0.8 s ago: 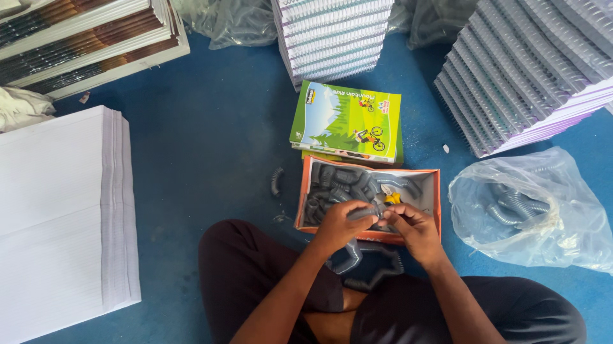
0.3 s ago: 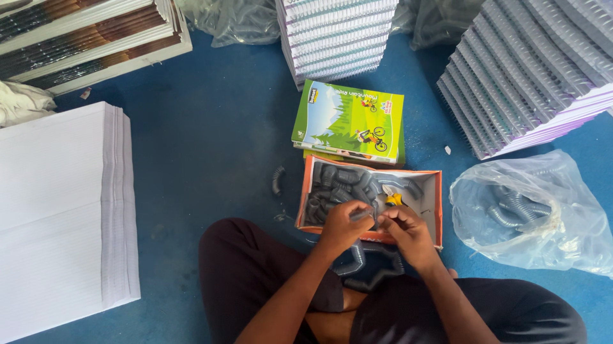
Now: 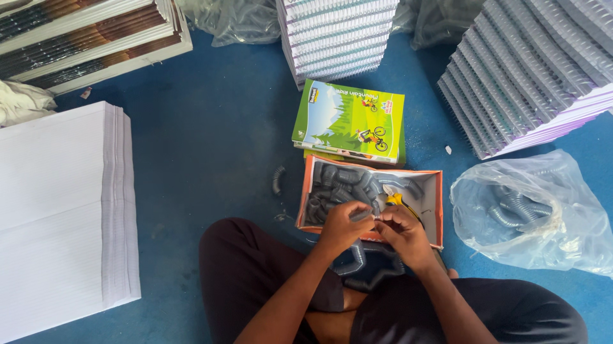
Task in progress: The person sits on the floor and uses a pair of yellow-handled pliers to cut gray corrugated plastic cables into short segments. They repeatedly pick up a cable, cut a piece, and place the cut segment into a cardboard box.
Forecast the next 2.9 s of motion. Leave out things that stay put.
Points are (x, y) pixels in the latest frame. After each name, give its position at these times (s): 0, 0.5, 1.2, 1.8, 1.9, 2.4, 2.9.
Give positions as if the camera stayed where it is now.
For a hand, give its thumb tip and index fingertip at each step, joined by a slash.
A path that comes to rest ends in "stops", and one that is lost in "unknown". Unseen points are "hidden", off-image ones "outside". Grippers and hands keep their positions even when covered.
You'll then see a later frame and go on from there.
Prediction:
right hand: (377, 225)/(376, 219) (387, 215)/(381, 213) (378, 224)/(378, 216) (384, 217)/(383, 213) (382, 220)/(382, 214) (376, 230)/(371, 211) (382, 224)/(380, 207)

